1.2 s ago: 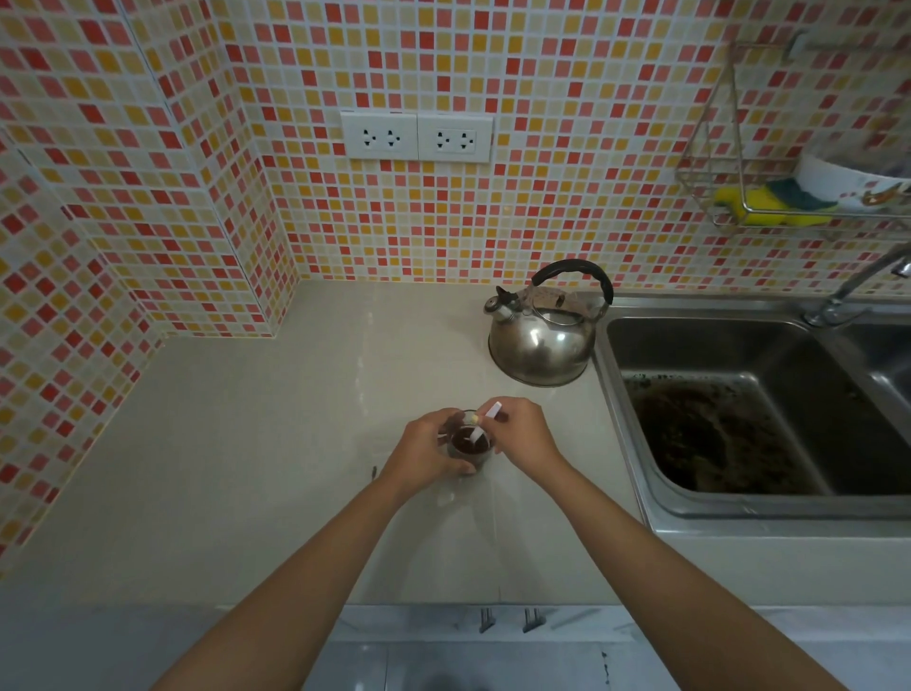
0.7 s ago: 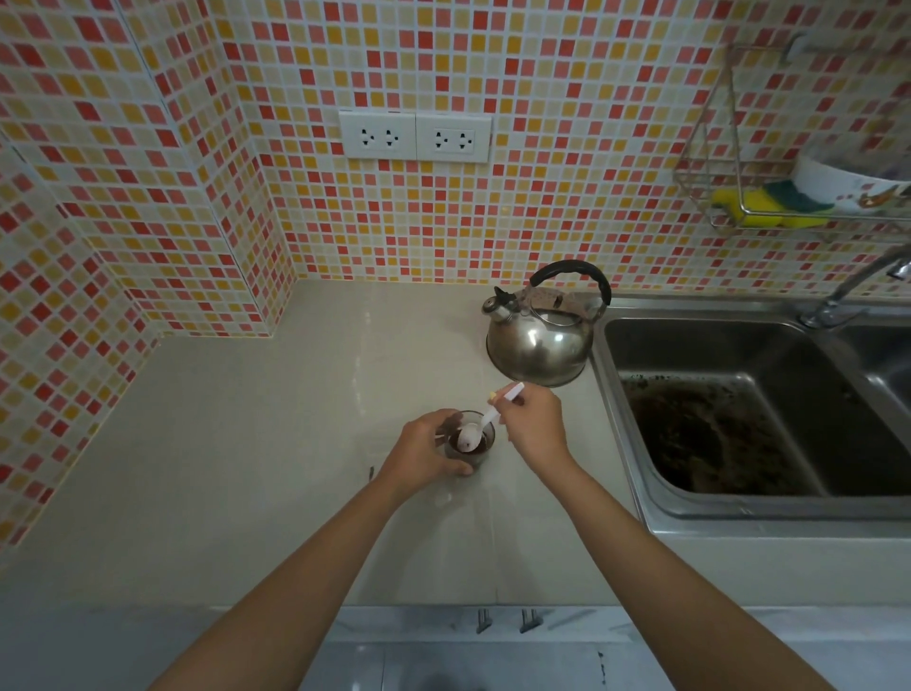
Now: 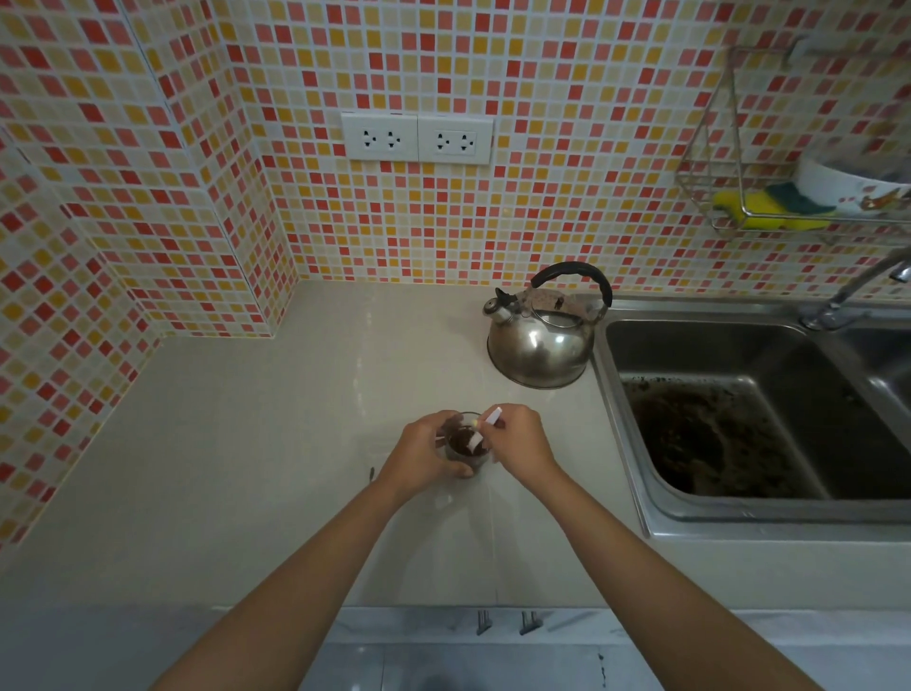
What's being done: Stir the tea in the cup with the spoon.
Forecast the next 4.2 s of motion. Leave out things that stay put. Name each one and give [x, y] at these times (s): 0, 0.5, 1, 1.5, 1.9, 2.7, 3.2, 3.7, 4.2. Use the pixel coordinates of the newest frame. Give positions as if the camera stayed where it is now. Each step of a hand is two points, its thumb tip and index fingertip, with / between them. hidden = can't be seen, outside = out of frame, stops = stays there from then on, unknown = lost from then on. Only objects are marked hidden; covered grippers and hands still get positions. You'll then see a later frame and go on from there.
right hand: [484, 415]/[480, 441] [490, 416]/[485, 434] [482, 414]/[476, 431] [490, 414]/[490, 443] [486, 416]/[485, 445] [499, 417]/[483, 432] [495, 414]/[484, 431] [494, 420]/[495, 437] [492, 434]/[487, 448]

